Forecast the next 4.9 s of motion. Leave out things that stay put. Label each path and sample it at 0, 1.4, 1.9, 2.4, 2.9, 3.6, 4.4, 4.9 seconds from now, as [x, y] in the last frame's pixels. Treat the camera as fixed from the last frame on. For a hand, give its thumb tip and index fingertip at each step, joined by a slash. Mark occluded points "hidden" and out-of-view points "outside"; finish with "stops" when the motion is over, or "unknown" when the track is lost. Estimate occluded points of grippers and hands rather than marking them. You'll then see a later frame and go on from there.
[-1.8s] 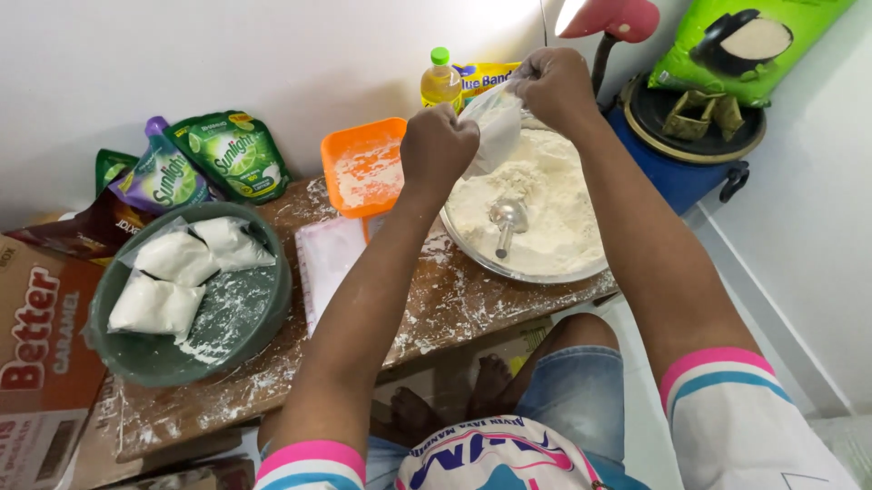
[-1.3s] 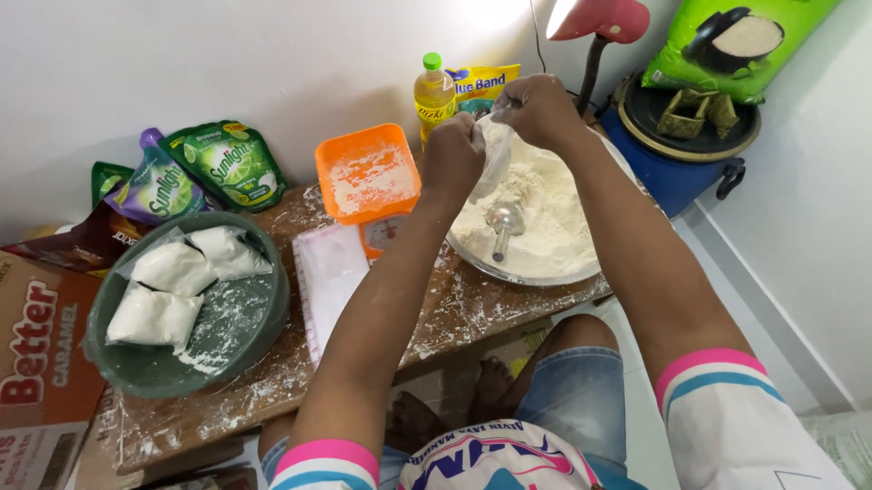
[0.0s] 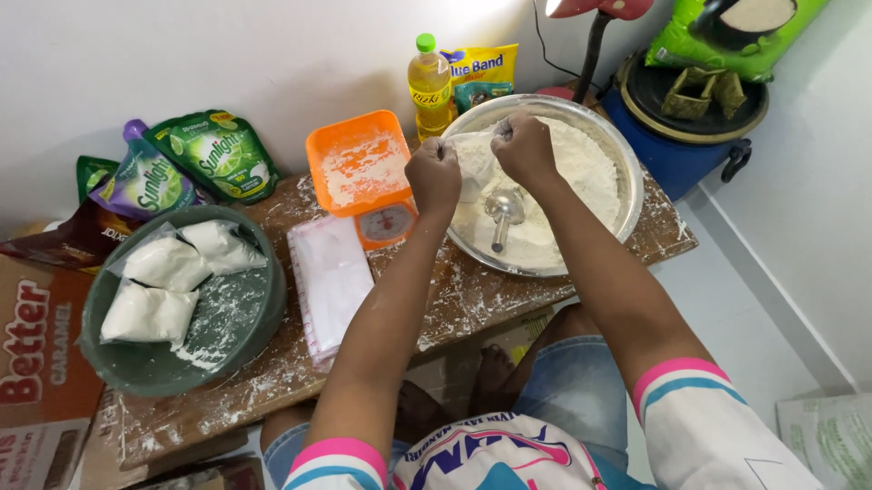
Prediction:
metal scoop: [503, 214] [503, 214] [503, 214] [497, 207] [502, 202] [537, 170] [555, 165] [548, 135]
left hand: [444, 147]/[449, 155] [478, 197]/[475, 185] [465, 206]/[470, 188] [463, 201]/[466, 184] [458, 199]/[461, 184] stops
right hand: [500, 140]/[500, 137] [496, 150]/[494, 150] [518, 186]/[519, 178] [496, 252]/[483, 234] [491, 230]/[485, 215] [563, 158]/[562, 173] [602, 159]/[596, 175] [608, 116]/[596, 136]

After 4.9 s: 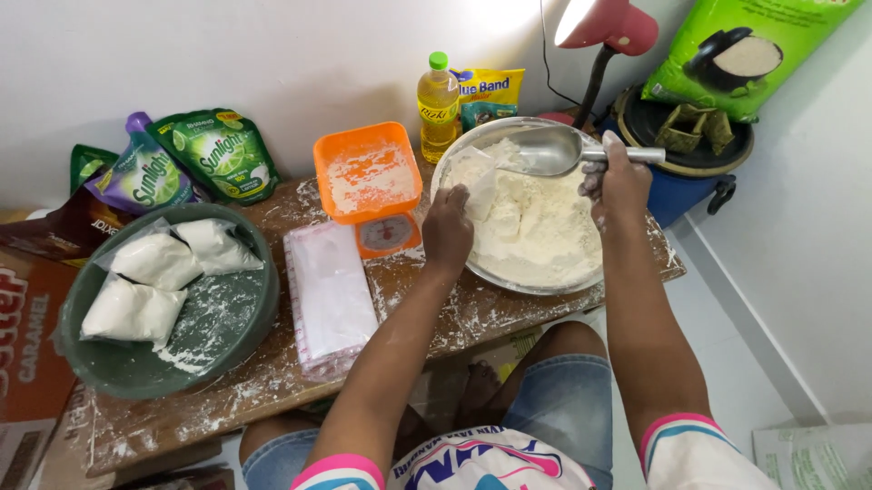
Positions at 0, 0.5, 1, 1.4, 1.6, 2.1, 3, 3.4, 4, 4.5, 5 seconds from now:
clear plastic bag of flour: [471, 177] [473, 177] [466, 175] [469, 177] [470, 179] [470, 179] [472, 181] [474, 182] [510, 122] [515, 96] [429, 108]
metal scoop: [556, 151] [514, 144] [487, 137] [538, 123] [533, 168] [513, 225] [515, 235] stops
left hand: [459, 204]/[467, 192] [461, 209]/[469, 192] [459, 213]/[465, 189] [455, 212]/[462, 192] [455, 207]/[464, 194] [453, 207]/[462, 196] [454, 204]/[464, 194] [457, 196]/[462, 192] [459, 113]/[471, 103] [449, 78]/[463, 68] [355, 95]/[370, 81]
right hand: [614, 137]/[601, 155] [541, 105]/[542, 147] [489, 101]/[504, 114] [553, 89]/[565, 97] [538, 159]/[546, 152] [536, 240]/[523, 227] [485, 151]/[484, 149] [489, 148]/[487, 146] [556, 82]/[559, 87] [571, 49]/[569, 57] [472, 51]/[481, 56]

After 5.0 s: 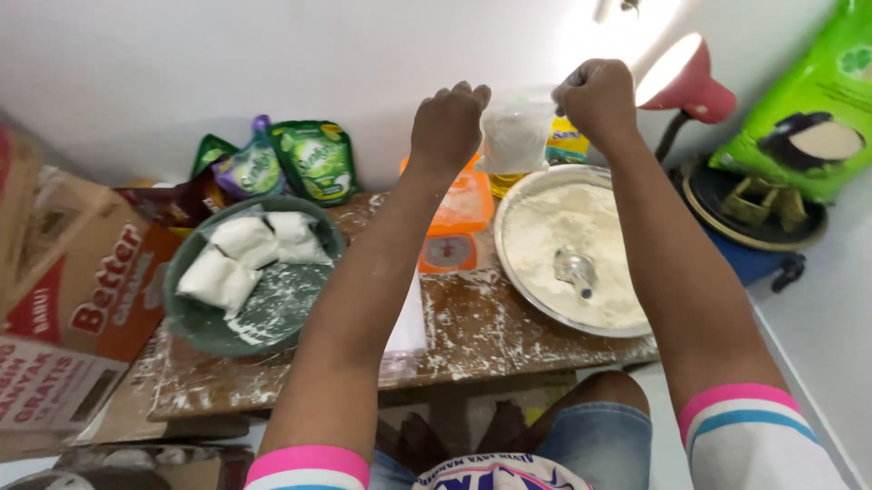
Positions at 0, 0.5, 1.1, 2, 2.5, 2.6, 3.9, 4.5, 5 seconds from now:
clear plastic bag of flour: [516, 133] [440, 152] [436, 154] [437, 165] [437, 165] [437, 165] [436, 160] [438, 142] [439, 142]
left hand: [458, 116]/[472, 107] [388, 136]/[407, 125] [389, 149]/[407, 137] [387, 176]/[382, 142] [395, 180]/[388, 149] [395, 181]/[388, 150] [397, 160]/[406, 143] [401, 127]/[406, 120] [395, 132]/[405, 123]
right hand: [560, 92]/[567, 97] [476, 119]/[477, 127] [464, 129]/[468, 135] [474, 132]/[488, 131] [482, 135]/[495, 140] [483, 136]/[495, 141] [459, 131]/[461, 136] [470, 105]/[469, 110] [471, 107]/[469, 112]

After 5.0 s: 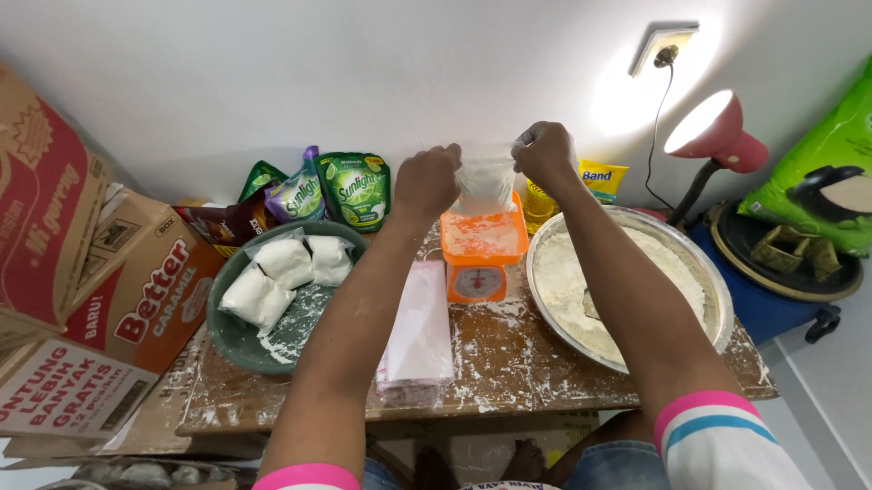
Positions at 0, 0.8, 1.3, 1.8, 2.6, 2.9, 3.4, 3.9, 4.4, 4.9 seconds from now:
clear plastic bag of flour: [485, 180] [502, 181] [585, 182] [618, 188] [610, 214] [596, 238] [574, 251] [582, 252] stops
left hand: [446, 169]/[455, 161] [464, 169]/[473, 160] [548, 172]/[554, 158] [585, 174]/[586, 166] [580, 207]/[579, 204] [570, 238]/[569, 235] [565, 278]/[570, 267] [566, 244]/[567, 247] [564, 248]/[563, 250] [560, 246]/[558, 249]
right hand: [518, 149]/[515, 153] [537, 149]/[535, 153] [629, 153]/[626, 156] [663, 166]/[659, 163] [649, 189]/[650, 192] [625, 209]/[631, 212] [590, 231]/[589, 224] [593, 235]/[597, 229] [613, 244]/[608, 227] [626, 258]/[621, 246]

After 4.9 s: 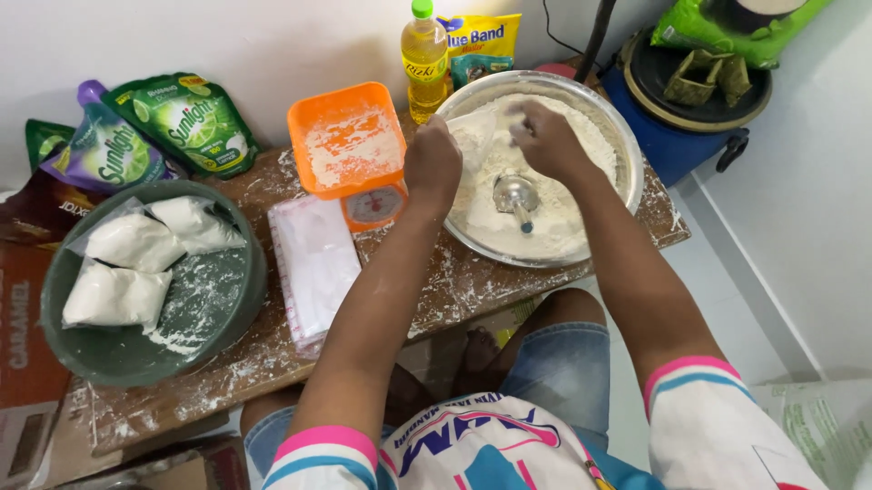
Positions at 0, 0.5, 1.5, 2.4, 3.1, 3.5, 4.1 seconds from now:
metal scoop: [516, 199] [511, 195] [537, 171] [528, 171] [553, 153] [536, 114] [474, 117]
right hand: [516, 130]/[509, 116] [525, 213]/[509, 200] [568, 152]/[574, 168] [565, 153]/[569, 168] [606, 145]/[601, 159] [596, 86]/[592, 93] [477, 100]/[497, 99]

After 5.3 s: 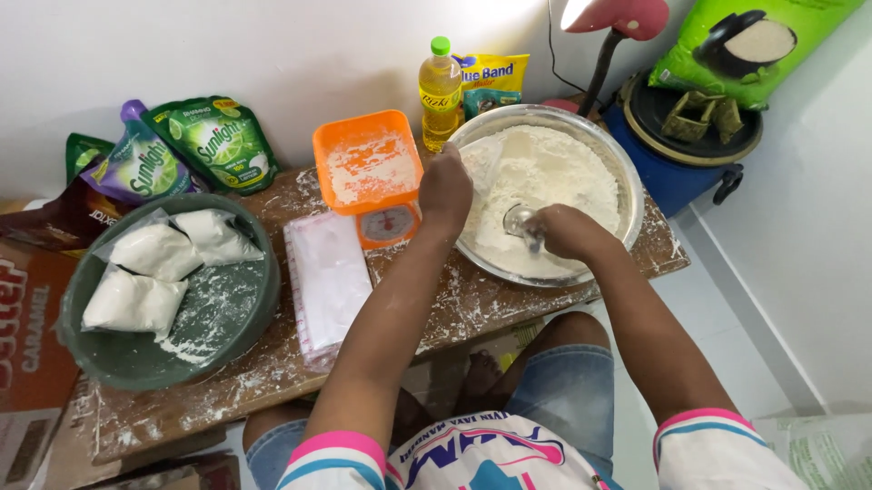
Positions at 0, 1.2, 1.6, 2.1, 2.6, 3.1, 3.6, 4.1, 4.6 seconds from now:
clear plastic bag of flour: [478, 166] [475, 165] [473, 164] [482, 156] [501, 98] [493, 81] [396, 103] [330, 124] [335, 121]
left hand: [454, 168]/[451, 157] [489, 192]/[479, 182] [470, 195]/[472, 192] [467, 174]/[469, 177] [460, 85]/[458, 87] [443, 63]/[449, 59] [336, 86]/[342, 84] [263, 114]/[277, 110] [270, 112]/[291, 100]
right hand: [549, 241]/[530, 233] [480, 132]/[478, 131] [482, 134]/[481, 129] [497, 125]/[495, 118] [545, 55]/[546, 55] [539, 30]/[540, 39] [436, 53]/[438, 63] [365, 71]/[368, 80] [367, 78]/[366, 85]

